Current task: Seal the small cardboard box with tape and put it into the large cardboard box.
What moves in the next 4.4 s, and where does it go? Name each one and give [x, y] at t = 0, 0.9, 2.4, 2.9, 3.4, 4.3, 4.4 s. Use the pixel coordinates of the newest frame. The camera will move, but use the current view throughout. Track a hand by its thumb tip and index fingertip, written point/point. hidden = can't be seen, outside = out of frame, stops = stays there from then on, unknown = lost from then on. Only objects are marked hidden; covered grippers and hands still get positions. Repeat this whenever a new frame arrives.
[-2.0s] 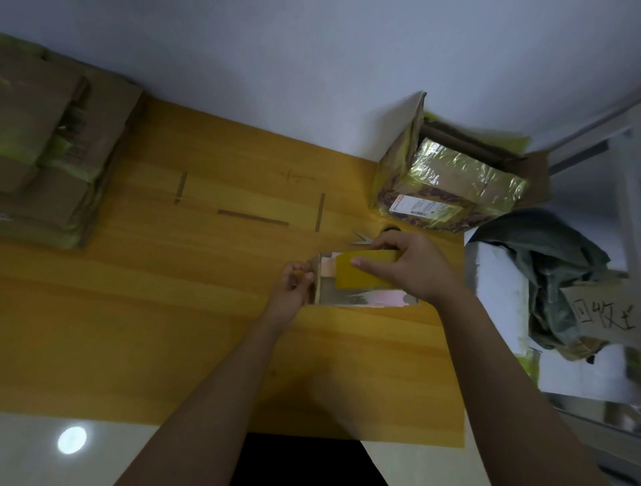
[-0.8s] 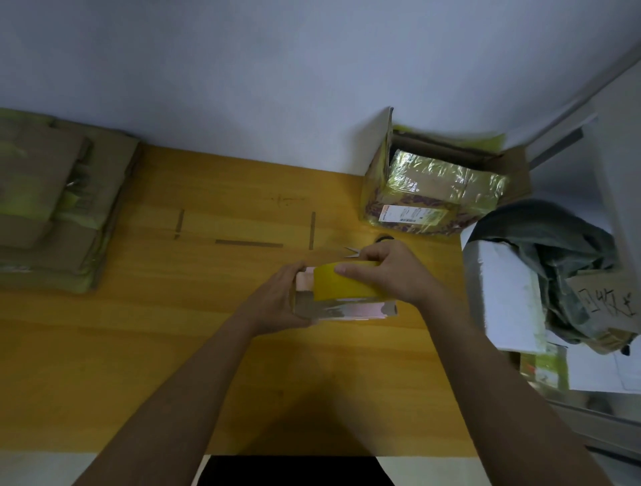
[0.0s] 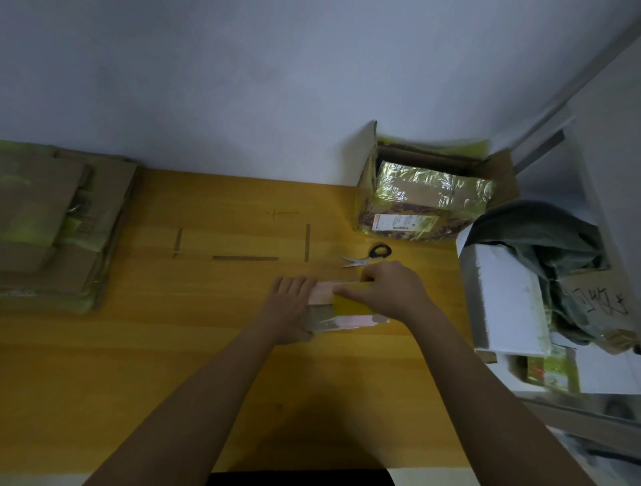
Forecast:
small pink and brown cardboard box: [339, 310] [341, 311] [342, 312] [338, 311] [327, 314] [310, 249] [311, 246]
roll of yellowish clear tape: [365, 301] [383, 297] [418, 305] [420, 303] [421, 305] [342, 329] [343, 339]
left hand: [320, 333]/[313, 276] [322, 336]/[308, 289] [313, 349]/[309, 286] [333, 334]/[321, 290] [381, 333]/[361, 287] [335, 281]/[323, 251] [333, 282]/[324, 252]
right hand: [333, 285]/[376, 292] [357, 279]/[374, 280] [374, 291]/[410, 300] [374, 288]/[407, 300] [375, 291]/[405, 301] [338, 312]/[333, 310] [349, 317]/[340, 322]

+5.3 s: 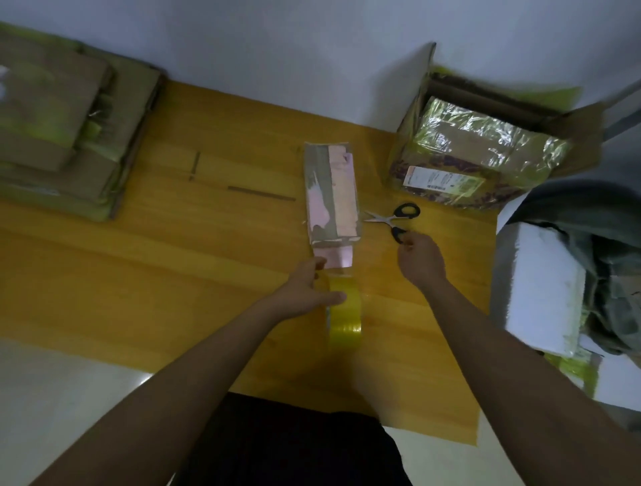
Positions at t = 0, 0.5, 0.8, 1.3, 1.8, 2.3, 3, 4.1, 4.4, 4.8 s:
black-handled scissors: [392, 220] [386, 246] [393, 274] [399, 274] [391, 245] [375, 208] [349, 219] [370, 279] [374, 274] [375, 274]
left hand: [345, 291]/[325, 258] [344, 295]/[327, 259] [345, 299]/[325, 261] [344, 302]/[326, 262] [344, 304]/[327, 262] [344, 305]/[328, 262] [343, 301]/[324, 259] [341, 303]/[322, 264] [344, 302]/[322, 260] [350, 306]/[329, 234]
right hand: [406, 243]/[403, 237] [408, 251]/[407, 242] [411, 273]/[407, 271] [399, 270]/[401, 288] [419, 258]/[418, 249] [423, 239]/[410, 219] [343, 230]/[365, 210] [365, 291]/[394, 286] [372, 289]/[393, 277] [375, 291]/[394, 278]

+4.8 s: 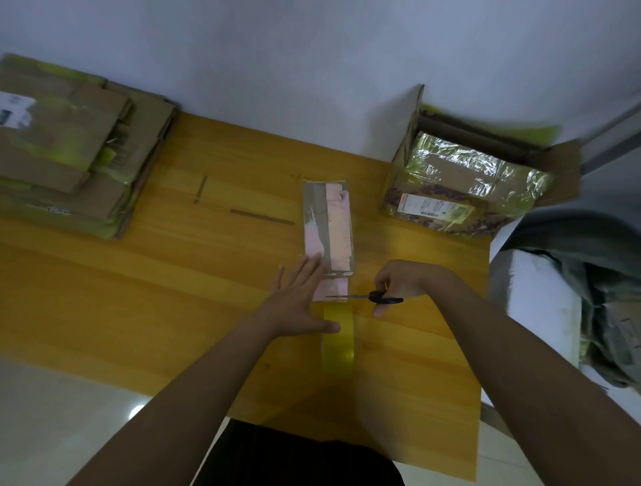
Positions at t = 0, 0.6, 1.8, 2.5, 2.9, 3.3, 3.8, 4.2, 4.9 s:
small pink and brown cardboard box: [327, 228] [327, 228] [327, 228] [327, 228] [327, 228] [327, 228] [324, 236] [324, 233] [320, 214]
roll of yellowish clear tape: [339, 339] [338, 340] [337, 345] [337, 342] [337, 342] [341, 349] [358, 360] [362, 357] [361, 351]
black-handled scissors: [369, 297] [370, 306] [382, 308] [389, 298] stops
left hand: [343, 328]/[325, 257] [343, 328]/[327, 289] [346, 345]/[335, 274] [346, 336]/[335, 273] [345, 332]/[334, 272] [332, 299]/[332, 308] [330, 301]/[329, 298] [333, 279]/[327, 288] [351, 316]/[352, 305]
right hand: [369, 313]/[387, 301] [367, 323]/[389, 308] [375, 325]/[405, 315] [370, 303]/[371, 300] [350, 299]/[344, 299] [345, 302]/[344, 303] [359, 314]/[357, 313] [359, 310]/[356, 311] [355, 310]/[353, 310]

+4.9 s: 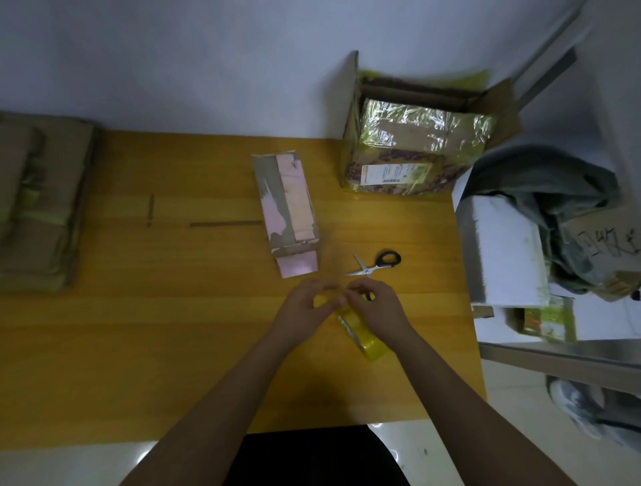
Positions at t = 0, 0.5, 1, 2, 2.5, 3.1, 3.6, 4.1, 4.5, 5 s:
small pink and brown cardboard box: [285, 203] [285, 203] [285, 203] [285, 203] [287, 205] [273, 199] [277, 203] [288, 212] [310, 220] [310, 223]
roll of yellowish clear tape: [362, 329] [357, 332] [377, 350] [366, 328] [366, 327] [366, 327] [366, 327] [366, 327] [370, 329] [374, 329]
left hand: [343, 297]/[342, 287] [327, 286]/[326, 293] [310, 304]/[309, 309] [259, 316]/[266, 311] [296, 200]/[304, 183] [283, 202]/[279, 178] [281, 195]/[278, 178] [287, 200]/[270, 155] [328, 235]/[333, 215] [319, 332]/[324, 330]
right hand: [346, 291]/[344, 291] [349, 326]/[359, 290] [349, 344]/[359, 310] [323, 331]/[346, 293] [300, 262]/[302, 255] [288, 209]/[317, 200] [307, 217]/[330, 211] [317, 265]/[322, 244] [337, 373]/[358, 336] [349, 373]/[358, 345]

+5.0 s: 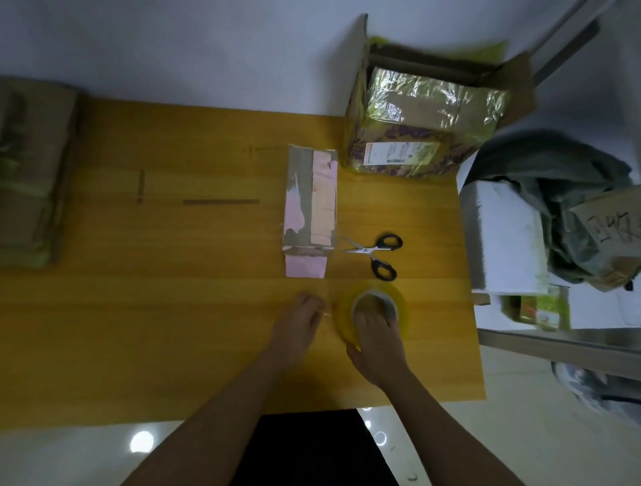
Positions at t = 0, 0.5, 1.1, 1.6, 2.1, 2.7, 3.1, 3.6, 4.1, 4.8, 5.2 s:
small pink and brown cardboard box: [311, 201] [311, 201] [311, 201] [311, 201] [311, 201] [311, 201] [311, 201] [315, 201] [322, 180] [323, 184] [331, 186]
roll of yellowish clear tape: [373, 314] [392, 289] [398, 258] [395, 259] [390, 255] [382, 255] [383, 254] [379, 260] [347, 269] [345, 306] [345, 305]
left hand: [317, 316]/[322, 313] [305, 269]/[303, 257] [274, 230]/[267, 215] [278, 224]/[264, 215] [282, 229]/[263, 219] [283, 235]/[269, 230] [285, 237]/[281, 242] [296, 224]/[292, 237] [294, 202]/[282, 190] [290, 198]/[261, 163] [331, 266]/[326, 268]
right hand: [346, 357]/[356, 330] [369, 301]/[378, 267] [351, 236]/[379, 231] [350, 236]/[362, 238] [344, 236]/[362, 236] [341, 233]/[366, 247] [340, 233]/[365, 247] [340, 235]/[364, 250] [325, 265]/[330, 229] [335, 264]/[333, 258] [337, 264]/[326, 266]

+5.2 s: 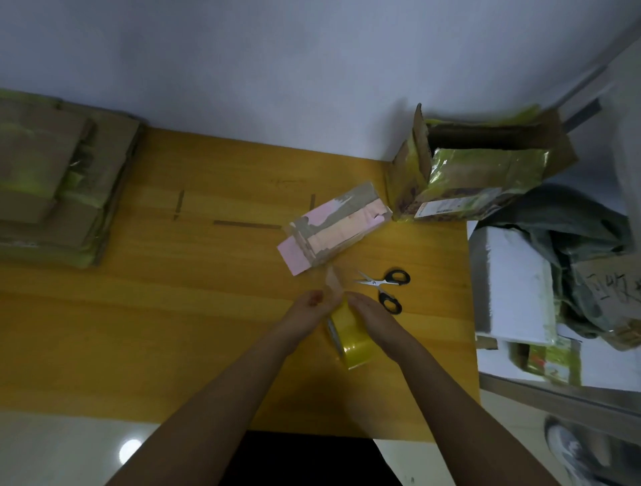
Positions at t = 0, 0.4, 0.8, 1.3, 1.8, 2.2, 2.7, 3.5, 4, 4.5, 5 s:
small pink and brown cardboard box: [338, 224] [338, 224] [338, 224] [338, 224] [338, 224] [338, 224] [338, 224] [338, 224] [350, 240] [330, 230] [309, 197]
roll of yellowish clear tape: [350, 333] [348, 331] [351, 332] [352, 336] [351, 338] [353, 342] [352, 340] [352, 338] [351, 337] [356, 346] [350, 340]
black-handled scissors: [383, 287] [379, 285] [380, 289] [372, 286] [368, 287] [366, 288] [362, 284] [359, 286] [369, 291] [352, 273] [342, 231]
left hand: [339, 295]/[335, 296] [335, 295]/[330, 296] [337, 301]/[329, 298] [338, 304]/[330, 299] [338, 310]/[331, 302] [346, 315]/[339, 305] [341, 318]/[332, 310] [342, 310]/[327, 309] [337, 315]/[326, 311] [355, 326]/[340, 317] [342, 318]/[331, 312]
right hand: [346, 294]/[335, 294] [385, 291]/[392, 276] [389, 297]/[391, 287] [369, 307]/[385, 292] [366, 304]/[390, 290] [364, 303]/[378, 291] [364, 300]/[377, 278] [363, 304]/[376, 282] [374, 300]/[373, 274] [365, 281]/[352, 251] [360, 253]/[361, 220]

